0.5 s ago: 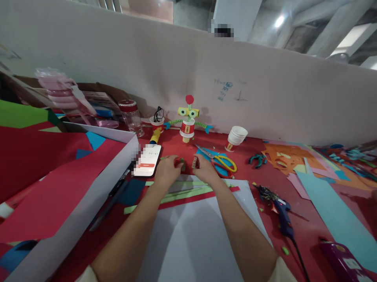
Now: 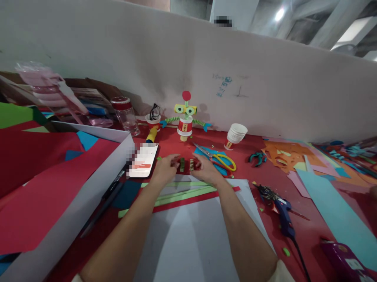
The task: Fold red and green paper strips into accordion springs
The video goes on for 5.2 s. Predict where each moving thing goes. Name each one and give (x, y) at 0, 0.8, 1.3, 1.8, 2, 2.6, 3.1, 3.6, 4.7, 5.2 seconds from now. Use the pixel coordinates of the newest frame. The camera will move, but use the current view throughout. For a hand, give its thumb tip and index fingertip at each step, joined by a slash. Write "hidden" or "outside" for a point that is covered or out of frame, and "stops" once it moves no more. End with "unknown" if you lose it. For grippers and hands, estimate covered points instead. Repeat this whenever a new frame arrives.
red paper strip: (196, 198) (196, 198) (196, 198) (196, 198) (201, 202) (240, 231) (232, 165) (235, 168) (352, 180) (219, 167)
light green paper strip: (176, 198) (176, 198) (176, 198) (176, 198) (176, 198) (176, 198) (176, 198) (177, 202) (189, 194) (148, 185)
left hand: (178, 164)/(181, 155) (180, 161)/(179, 154) (168, 165)/(172, 168) (183, 209)/(187, 209) (182, 207)/(186, 204) (185, 216)/(192, 219) (165, 195)/(168, 193) (165, 202)/(170, 208) (185, 213)/(179, 214) (176, 198)/(175, 193)
right hand: (190, 172)/(190, 153) (201, 159)/(195, 150) (195, 216)/(182, 212) (188, 253)/(178, 260) (188, 256)/(174, 261) (201, 217)/(198, 222) (243, 194)/(237, 196) (223, 196)/(219, 196) (270, 188)/(259, 205) (196, 221)/(191, 218)

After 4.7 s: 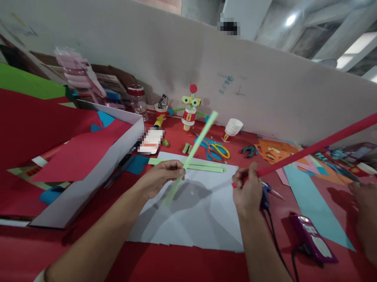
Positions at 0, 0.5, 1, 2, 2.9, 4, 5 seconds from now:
red paper strip: (303, 153) (214, 144) (232, 148) (225, 157) (204, 166) stops
light green paper strip: (190, 158) (161, 148) (153, 149) (157, 152) (166, 153) (172, 148) (172, 145)
blue hot glue gun: (265, 190) (265, 190) (265, 190) (265, 190) (263, 186) (215, 205) (214, 205)
left hand: (185, 173)/(181, 175) (180, 162)/(179, 159) (191, 171)/(189, 172) (197, 186)/(193, 182) (192, 188)/(192, 186) (185, 187)/(187, 186) (185, 187)/(187, 186)
right hand: (250, 161)/(241, 174) (193, 181)/(189, 181) (203, 175)/(203, 175) (207, 171)/(202, 176) (264, 195)/(261, 194) (213, 216)/(213, 211) (214, 215)/(215, 211)

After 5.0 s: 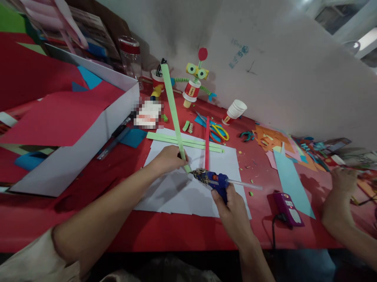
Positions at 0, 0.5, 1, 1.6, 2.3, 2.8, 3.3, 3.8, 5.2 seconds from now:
red paper strip: (207, 144) (207, 144) (207, 144) (221, 141) (231, 130) (223, 132) (222, 133) (221, 133) (223, 121)
light green paper strip: (175, 119) (175, 121) (163, 121) (149, 129) (151, 120) (152, 117) (156, 120) (157, 122) (146, 121)
blue hot glue gun: (217, 181) (244, 168) (251, 158) (259, 168) stops
left hand: (187, 164)/(188, 163) (186, 164)/(189, 164) (195, 155)/(196, 154) (193, 151)/(194, 152) (196, 151)/(192, 151) (198, 154)/(195, 155) (198, 154)/(194, 155) (198, 155)/(194, 154) (199, 156)/(194, 151)
right hand: (215, 190)/(215, 187) (241, 175)/(238, 177) (248, 161)/(245, 164) (217, 158)/(220, 166) (207, 151)/(207, 153) (202, 153)/(201, 155) stops

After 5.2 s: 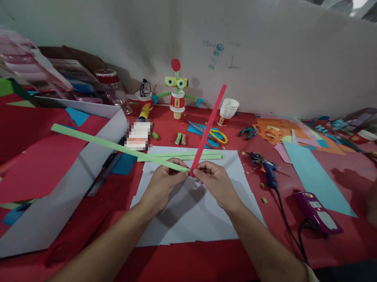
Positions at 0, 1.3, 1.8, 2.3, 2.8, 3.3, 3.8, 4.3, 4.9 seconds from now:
red paper strip: (209, 128) (203, 124) (204, 122) (194, 125) (174, 124) (151, 138) (147, 149) (138, 155) (134, 159)
light green paper strip: (124, 149) (111, 159) (95, 171) (272, 232) (252, 164) (224, 140) (225, 138) (217, 134) (208, 119)
right hand: (194, 170)/(194, 172) (193, 169)/(193, 172) (194, 169)/(195, 170) (189, 174)/(192, 174) (189, 178)/(184, 170) (193, 170)/(192, 172) (196, 167)/(194, 167) (199, 163)/(199, 172) (193, 172)/(192, 172)

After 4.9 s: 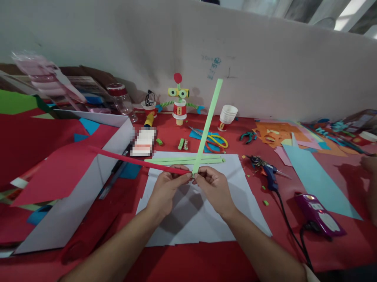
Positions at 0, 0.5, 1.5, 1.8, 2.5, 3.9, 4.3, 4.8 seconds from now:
red paper strip: (141, 163) (116, 166) (242, 209) (243, 159) (234, 145) (218, 124) (218, 120) (197, 125)
light green paper strip: (207, 126) (203, 133) (188, 124) (185, 137) (157, 129) (143, 160) (138, 166) (138, 165)
right hand: (195, 175)/(194, 175) (196, 173)/(196, 173) (189, 181)/(186, 172) (191, 175)/(186, 176) (194, 172)/(190, 173) (194, 173)/(193, 176) (194, 174)/(194, 179) (189, 179)/(188, 182)

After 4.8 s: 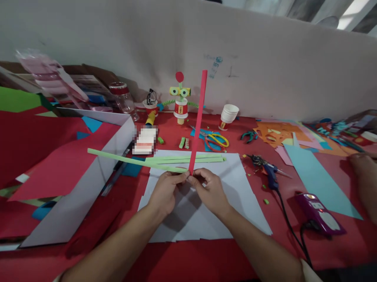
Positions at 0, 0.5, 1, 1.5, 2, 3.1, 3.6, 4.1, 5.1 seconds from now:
red paper strip: (199, 124) (239, 115) (250, 218) (220, 119) (209, 135) (199, 123) (179, 124) (174, 128) (158, 147)
light green paper strip: (140, 163) (126, 160) (107, 205) (135, 156) (146, 160) (254, 226) (254, 171) (246, 162) (223, 140)
right hand: (191, 177)/(190, 180) (194, 173)/(193, 180) (199, 175)/(195, 172) (195, 173)/(194, 173) (197, 170)/(197, 173) (194, 173)/(193, 173) (192, 177)/(191, 174) (194, 174)/(192, 175) (197, 170)/(199, 177)

